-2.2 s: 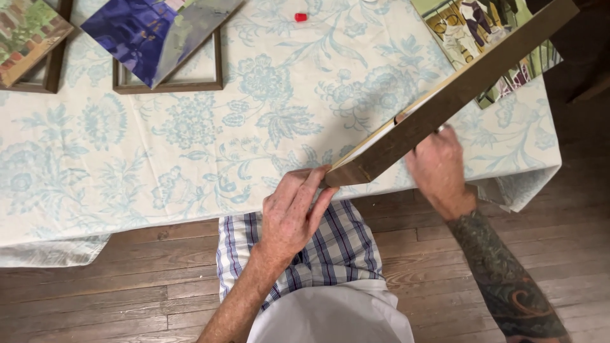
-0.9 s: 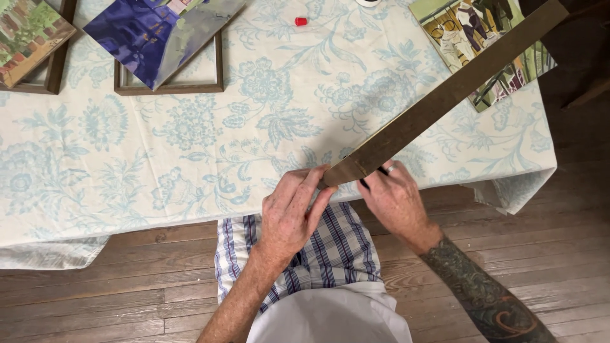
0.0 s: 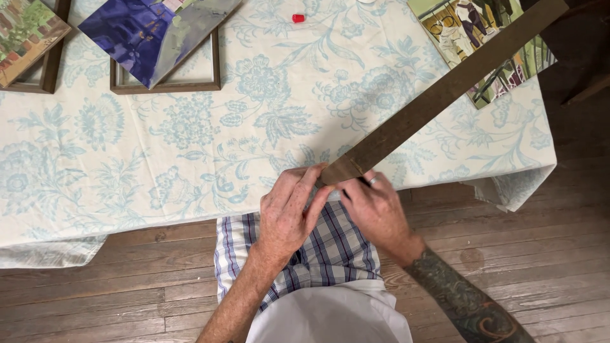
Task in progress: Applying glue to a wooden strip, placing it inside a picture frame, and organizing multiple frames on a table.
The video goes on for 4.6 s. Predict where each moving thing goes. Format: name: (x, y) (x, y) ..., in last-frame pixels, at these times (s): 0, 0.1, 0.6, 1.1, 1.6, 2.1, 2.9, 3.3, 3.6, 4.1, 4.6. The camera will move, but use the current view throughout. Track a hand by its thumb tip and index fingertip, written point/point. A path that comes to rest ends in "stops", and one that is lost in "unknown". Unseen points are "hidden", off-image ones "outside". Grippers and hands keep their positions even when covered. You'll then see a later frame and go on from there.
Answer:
small wooden frame with white inner strips: (438, 97) (438, 97) (437, 97) (435, 100) (437, 99) (436, 93) (326, 74) (328, 74) (350, 60) (331, 109) (316, 131)
black cloth: (355, 186) (346, 192) (402, 147) (381, 172) (408, 149) (418, 154) (438, 164) (433, 167) (464, 153) (455, 127) (457, 130)
left hand: (329, 185)/(323, 165) (329, 186)/(323, 165) (328, 186)/(321, 166) (328, 185)/(322, 165) (328, 185)/(321, 165) (326, 186)/(320, 166) (286, 121)/(279, 109) (286, 120)/(280, 108) (297, 138)/(289, 114) (265, 143)/(268, 136) (258, 137)/(256, 132)
right hand: (343, 190)/(341, 184) (337, 194)/(334, 191) (393, 152)/(391, 141) (366, 176)/(367, 171) (390, 154)/(393, 146) (368, 169)/(364, 160) (433, 148)/(452, 154) (426, 151)/(441, 157) (461, 139)/(480, 134) (455, 122)/(475, 99) (466, 168)/(423, 133)

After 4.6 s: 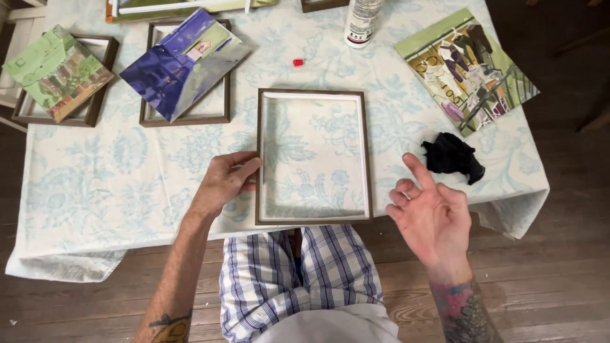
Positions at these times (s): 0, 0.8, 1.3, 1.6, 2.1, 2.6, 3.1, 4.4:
left hand: (261, 160)/(261, 157) (184, 217)/(264, 126) outside outside outside/(37, 232) outside/(51, 228) outside/(7, 317) (173, 309)/(195, 285)
right hand: (445, 187)/(407, 156) (326, 309)/(296, 249) outside/(103, 296) outside/(106, 321) outside/(120, 280) outside/(97, 251) outside/(15, 265) (261, 274)/(201, 286)

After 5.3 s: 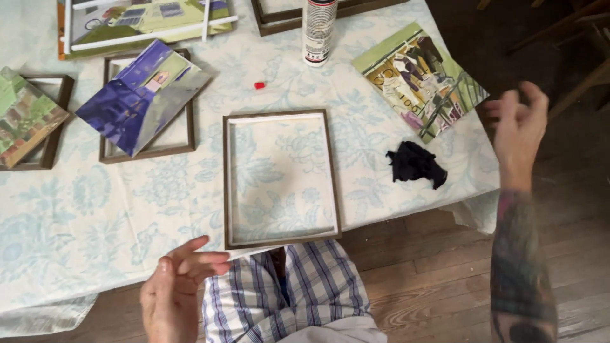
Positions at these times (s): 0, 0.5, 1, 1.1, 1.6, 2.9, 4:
green painting of hanging clothes: (420, 83) (426, 74) (432, 96) (379, 124) (282, 169) (275, 168) (275, 168)
left hand: (163, 261)/(206, 241) (172, 259)/(200, 248) (187, 248)/(204, 225) (188, 234)/(201, 202) (193, 202)/(194, 189) (226, 237)/(224, 221) (227, 236)/(224, 218)
right hand: (500, 101)/(516, 88) (501, 78)/(515, 68) (507, 99)/(508, 80) (464, 108)/(467, 85) (363, 126)/(367, 111) (338, 230)/(352, 195) (342, 226)/(352, 198)

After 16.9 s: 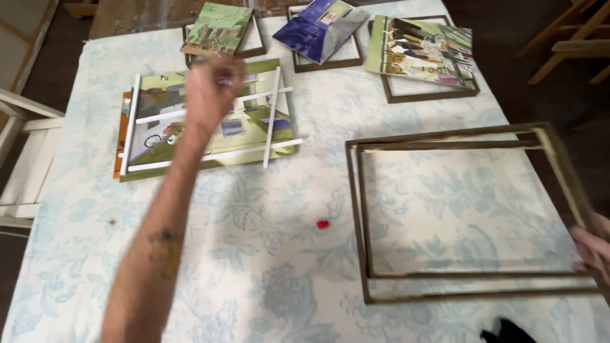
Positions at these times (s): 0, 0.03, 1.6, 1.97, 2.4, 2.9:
large wooden frame: (477, 217) (474, 215) (588, 147) (545, 166) (499, 186) (449, 208)
large wooden frame: (472, 208) (472, 208) (439, 189) (448, 181) (312, 283) (251, 253)
left hand: (237, 72)/(245, 67) (249, 88)/(257, 84) (433, 276)/(428, 245) (428, 273)/(434, 275) outside outside
right hand: (583, 262)/(576, 231) (575, 250)/(569, 224) outside unknown

